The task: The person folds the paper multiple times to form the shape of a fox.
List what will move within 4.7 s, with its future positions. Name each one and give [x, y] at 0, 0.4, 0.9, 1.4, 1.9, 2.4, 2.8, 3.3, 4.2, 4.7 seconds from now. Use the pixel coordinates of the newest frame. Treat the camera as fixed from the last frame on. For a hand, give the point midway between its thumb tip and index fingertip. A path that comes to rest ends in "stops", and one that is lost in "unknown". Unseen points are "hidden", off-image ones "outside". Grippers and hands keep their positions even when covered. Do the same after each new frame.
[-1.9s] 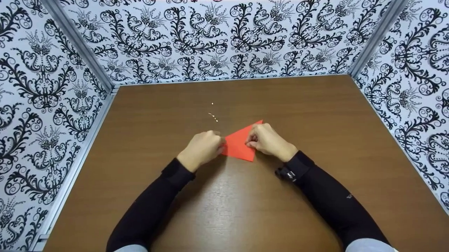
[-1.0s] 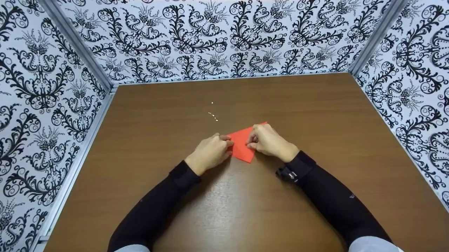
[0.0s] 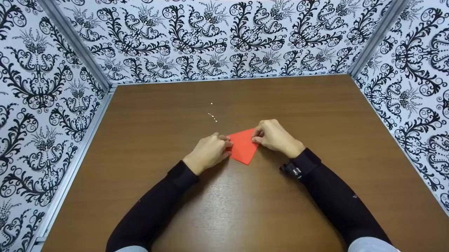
red origami paper: [241, 144] [242, 144] [242, 144] [242, 144] [242, 144] [243, 144] [243, 143] [240, 140] [233, 122] [231, 116]
left hand: [233, 152] [233, 153] [232, 152] [232, 153] [232, 153] [232, 153] [231, 152] [226, 130] [230, 117] [228, 115]
right hand: [254, 141] [262, 133] [265, 129] [264, 129] [263, 130] [265, 127] [266, 125] [266, 120] [265, 113] [265, 109]

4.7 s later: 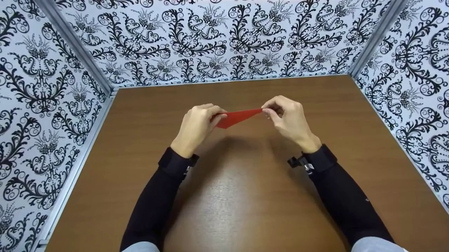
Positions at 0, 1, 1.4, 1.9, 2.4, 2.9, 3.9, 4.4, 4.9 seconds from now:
red origami paper: [230, 118] [236, 129] [237, 134] [235, 132] [228, 128] [225, 123] [233, 131] [236, 134] [240, 136]
left hand: [228, 117] [236, 126] [238, 129] [235, 128] [227, 123] [221, 120] [231, 126] [236, 130] [240, 131]
right hand: [264, 111] [245, 121] [242, 129] [249, 125] [259, 118] [268, 112] [247, 121] [243, 130] [246, 131]

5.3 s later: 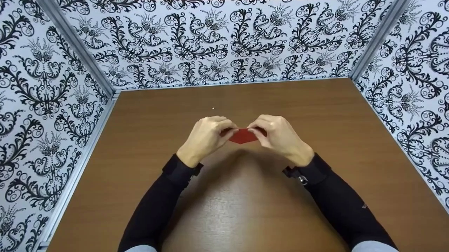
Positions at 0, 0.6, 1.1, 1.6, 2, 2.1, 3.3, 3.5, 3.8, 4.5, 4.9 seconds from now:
red origami paper: [243, 136] [248, 127] [255, 122] [251, 126] [247, 133] [247, 135] [244, 146] [243, 147] stops
left hand: [238, 131] [221, 122] [208, 115] [218, 114] [232, 124] [234, 127] [237, 137] [235, 138] [233, 140] [231, 139] [233, 146]
right hand: [250, 131] [259, 123] [267, 118] [264, 121] [259, 126] [257, 127] [253, 131] [251, 138] [250, 152] [250, 156] [251, 156]

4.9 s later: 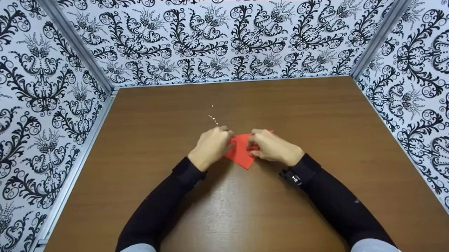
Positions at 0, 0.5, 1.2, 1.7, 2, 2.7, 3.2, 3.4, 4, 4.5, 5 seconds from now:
left hand: [232, 144] [233, 157] [232, 153] [233, 152] [234, 152] [233, 151] [234, 150] [234, 150] [231, 150] [232, 148] [229, 145]
right hand: [250, 154] [250, 155] [248, 158] [247, 163] [248, 162] [249, 160] [245, 156] [244, 156] [243, 152] [244, 146] [243, 137]

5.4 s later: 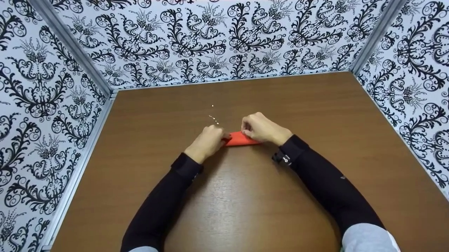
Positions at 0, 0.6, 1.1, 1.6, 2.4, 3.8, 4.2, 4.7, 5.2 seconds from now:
left hand: [229, 143] [224, 143] [226, 143] [227, 143] [226, 143] [239, 141] [240, 144] [239, 144] [238, 147]

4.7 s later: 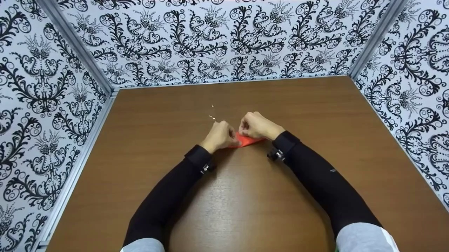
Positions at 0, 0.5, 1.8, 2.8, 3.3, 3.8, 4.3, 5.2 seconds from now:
left hand: [239, 144] [237, 147] [222, 149] [236, 148] stops
right hand: [244, 135] [243, 135] [242, 135] [243, 135] [244, 134] [243, 138] [243, 146] [249, 147]

